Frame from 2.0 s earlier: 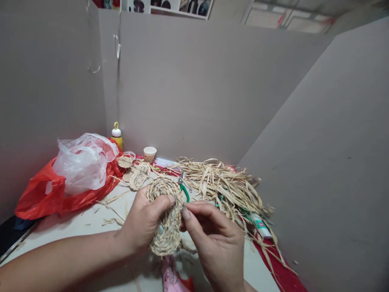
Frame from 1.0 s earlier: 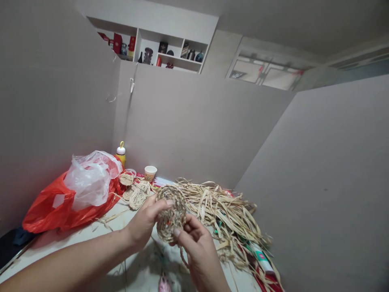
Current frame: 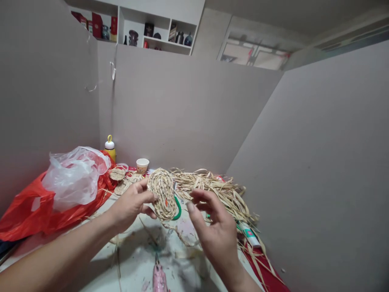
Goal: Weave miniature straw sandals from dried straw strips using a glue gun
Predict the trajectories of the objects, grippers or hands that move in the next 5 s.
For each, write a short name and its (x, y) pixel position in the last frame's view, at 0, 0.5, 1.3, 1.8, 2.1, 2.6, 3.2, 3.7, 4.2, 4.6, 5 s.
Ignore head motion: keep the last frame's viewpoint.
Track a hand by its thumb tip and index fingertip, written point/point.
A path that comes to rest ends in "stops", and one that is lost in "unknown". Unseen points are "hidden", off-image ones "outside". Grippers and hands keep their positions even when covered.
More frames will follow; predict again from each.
woven straw sole with loose braid: (162, 194) (176, 201) (174, 207) (170, 209) (174, 214) (175, 216) (165, 194) (167, 200) stops
left hand: (159, 200)/(166, 188) (168, 201)/(169, 197) (169, 203)/(171, 200) (168, 202)/(161, 203) (171, 202)/(166, 203) (172, 206)/(164, 209) (160, 187)/(153, 192) (162, 192)/(157, 195) (168, 202)/(163, 204) (170, 205)/(164, 208) (166, 201)/(162, 195)
right hand: (187, 206)/(188, 195) (181, 204)/(180, 207) (175, 203)/(172, 216) (185, 196)/(183, 206) (185, 196)/(191, 216) (187, 196)/(182, 214) (207, 185)/(206, 196) (175, 203)/(176, 207) (177, 201)/(185, 215) (176, 202)/(184, 215) (176, 201)/(181, 212)

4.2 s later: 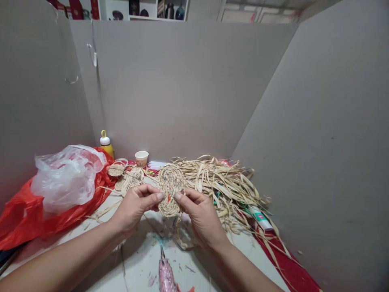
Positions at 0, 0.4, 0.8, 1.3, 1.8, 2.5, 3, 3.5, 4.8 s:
woven straw sole with loose braid: (171, 191) (171, 193) (169, 191) (169, 193) (157, 214) (153, 218) stops
left hand: (166, 195)/(161, 198) (168, 199)/(163, 203) (164, 195)/(159, 188) (146, 179)/(143, 186) (153, 182)/(162, 187) (167, 209)/(194, 227) (154, 172)/(156, 195) (205, 202)/(204, 173) (167, 185)/(173, 179)
right hand: (176, 194)/(186, 208) (175, 195)/(185, 208) (175, 194)/(182, 204) (172, 195)/(178, 202) (191, 180)/(192, 196) (196, 178)/(198, 198) (198, 156)/(206, 184) (195, 167)/(185, 160) (204, 154)/(205, 155)

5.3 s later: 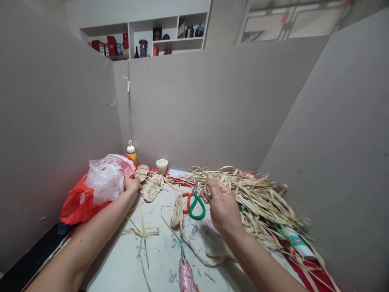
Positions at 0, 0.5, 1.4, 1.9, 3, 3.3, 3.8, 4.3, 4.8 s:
woven straw sole with loose braid: (177, 211) (177, 211) (177, 211) (177, 211) (189, 197) (180, 200) (187, 208) (184, 214) (186, 224)
miniature straw sandal with strap: hidden hidden (180, 195) (173, 186) (146, 193) stops
right hand: (208, 175)/(209, 195) (191, 184)/(192, 193) (187, 197)/(187, 201) (196, 190)/(192, 199) (195, 207)/(196, 212) (186, 211)/(186, 214) (189, 208)/(190, 219) (186, 214)/(183, 211) (185, 216)/(181, 214)

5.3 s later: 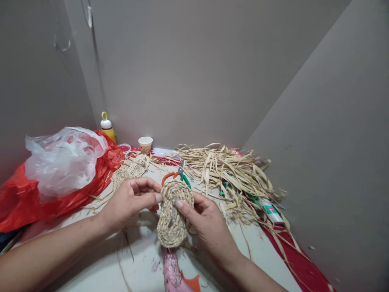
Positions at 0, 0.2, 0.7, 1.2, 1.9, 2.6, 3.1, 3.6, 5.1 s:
woven straw sole with loose braid: (174, 214) (175, 217) (177, 217) (176, 227) (170, 214) (169, 215) (169, 215) (167, 218) (162, 205)
left hand: (167, 197)/(161, 196) (169, 207)/(162, 202) (170, 213)/(164, 206) (173, 209)/(166, 211) (164, 194)/(163, 200) (168, 209)/(160, 209) (166, 202)/(160, 203) (170, 209)/(163, 208) (166, 199)/(158, 200)
right hand: (174, 201)/(172, 201) (173, 207)/(171, 205) (171, 208)/(171, 210) (168, 215)/(174, 224) (174, 207)/(166, 215) (173, 212)/(167, 223) (172, 210)/(165, 217) (170, 212)/(164, 224) (201, 187)/(182, 191)

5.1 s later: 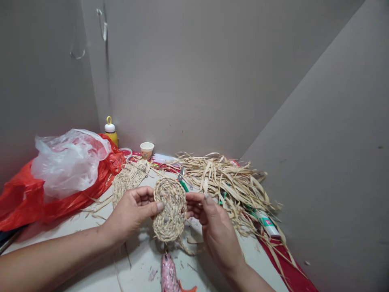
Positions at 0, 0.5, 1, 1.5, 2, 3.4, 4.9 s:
woven straw sole with loose braid: (169, 209) (172, 215) (168, 203) (173, 203) (173, 203) (169, 200) (165, 205)
left hand: (169, 204)/(160, 206) (171, 213)/(170, 210) (165, 199)/(159, 201) (169, 211)/(161, 211) (167, 209)/(160, 211) (176, 224)/(177, 212) (175, 214)/(171, 209)
right hand: (202, 195)/(183, 198) (187, 199)/(186, 214) (185, 201)/(180, 202) (175, 210)/(181, 221) (174, 211)/(171, 213) (179, 215)/(177, 207) (176, 222)/(168, 218)

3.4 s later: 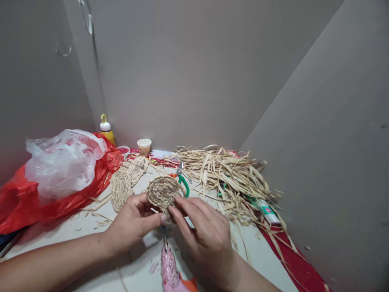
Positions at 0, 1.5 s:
left hand: (171, 218)/(173, 206) (170, 209)/(167, 203)
right hand: (175, 209)/(172, 201) (172, 216)/(165, 213)

